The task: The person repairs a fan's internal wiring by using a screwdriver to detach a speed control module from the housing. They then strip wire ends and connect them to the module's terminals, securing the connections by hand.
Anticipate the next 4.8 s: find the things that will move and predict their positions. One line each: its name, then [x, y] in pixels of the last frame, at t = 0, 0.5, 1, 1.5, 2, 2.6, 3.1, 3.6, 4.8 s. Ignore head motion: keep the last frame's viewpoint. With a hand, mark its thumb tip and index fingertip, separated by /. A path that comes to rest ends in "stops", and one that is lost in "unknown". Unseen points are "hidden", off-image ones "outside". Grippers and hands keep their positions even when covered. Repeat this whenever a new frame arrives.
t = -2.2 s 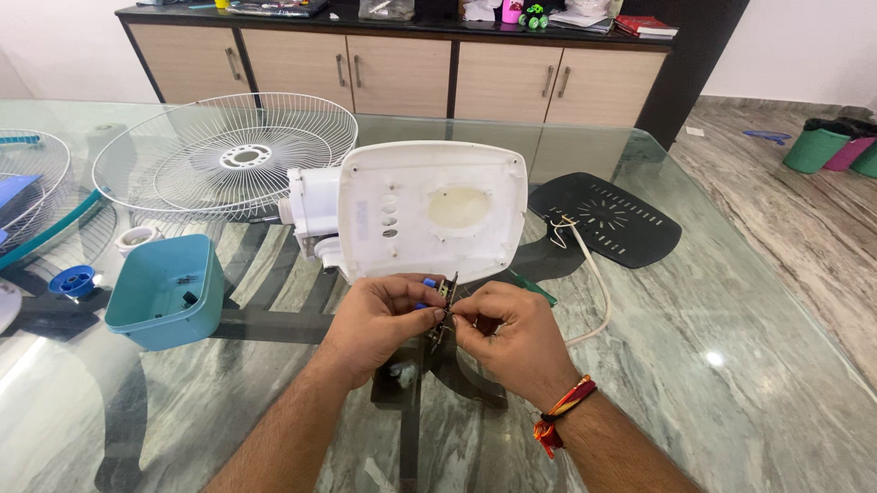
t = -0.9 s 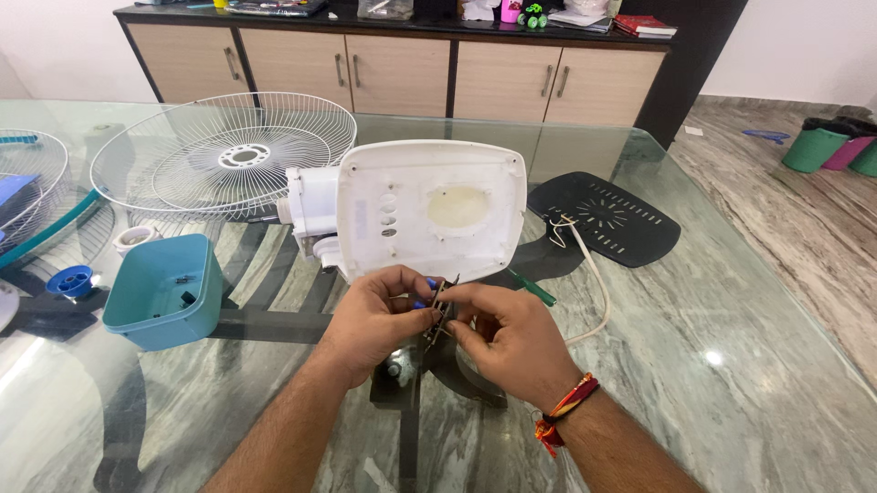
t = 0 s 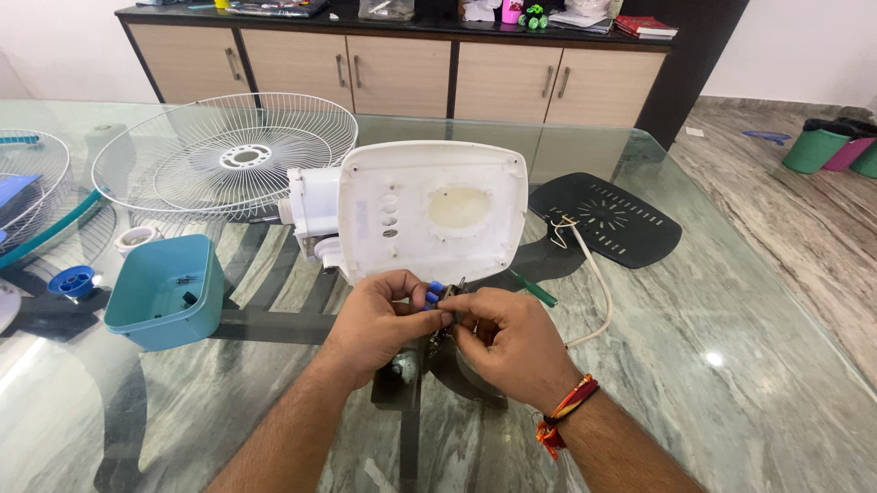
speed control switch module with blue buttons: [441, 307] [443, 307] [444, 307] [441, 299] [441, 292] [436, 297] [436, 302] [437, 304] [422, 287]
left hand: [443, 316]/[423, 310] [439, 313]/[426, 309] [440, 311]/[424, 308] [437, 311]/[422, 306] [438, 310]/[418, 307] [433, 305]/[418, 304] [434, 307]/[419, 304] [435, 310]/[420, 307] [415, 303]/[405, 273]
right hand: [461, 333]/[443, 310] [458, 324]/[445, 306] [454, 321]/[449, 313] [454, 321]/[453, 300] [453, 316]/[450, 316] [454, 321]/[450, 303] [452, 319]/[449, 305] [451, 321]/[451, 313] [453, 329]/[453, 303]

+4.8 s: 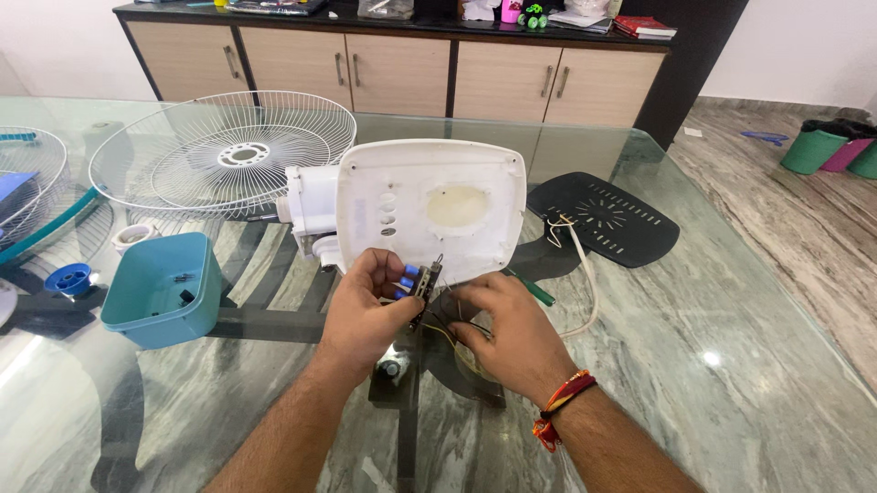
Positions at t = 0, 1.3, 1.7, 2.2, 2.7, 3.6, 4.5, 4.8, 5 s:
speed control switch module with blue buttons: [422, 286] [427, 289] [429, 286] [435, 293] [438, 295] [440, 299] stops
left hand: [416, 302]/[405, 271] [417, 294]/[413, 260] [418, 292]/[420, 258] [424, 292]/[431, 263] [426, 294]/[437, 264] [434, 300]/[440, 264] [437, 299]/[438, 269] stops
right hand: [453, 329]/[453, 302] [463, 305]/[455, 299] [450, 313]/[443, 299] [451, 314]/[451, 307] [451, 317]/[451, 309] [450, 318]/[448, 307] [456, 319]/[447, 290] stops

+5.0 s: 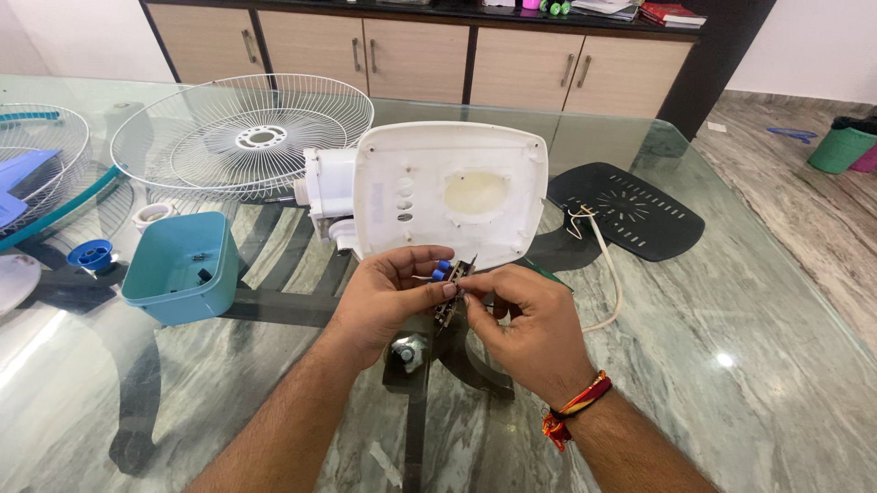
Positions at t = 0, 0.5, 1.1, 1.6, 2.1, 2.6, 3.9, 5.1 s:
bunch of thin coloured fan wires: [463, 304] [465, 305] [463, 305] [463, 305] [475, 324] [467, 327] [455, 314] [458, 314]
left hand: [450, 288]/[452, 257] [452, 292]/[455, 264] [452, 292]/[453, 264] [452, 295]/[453, 265] [439, 299]/[443, 248] [436, 303]/[445, 269] [436, 287]/[449, 268] [438, 287]/[449, 267]
right hand: [470, 304]/[461, 286] [470, 303]/[468, 293] [467, 302]/[467, 294] [468, 304]/[469, 300] [485, 297]/[491, 288] [470, 321]/[476, 311] [460, 303]/[457, 293] [463, 304]/[458, 292]

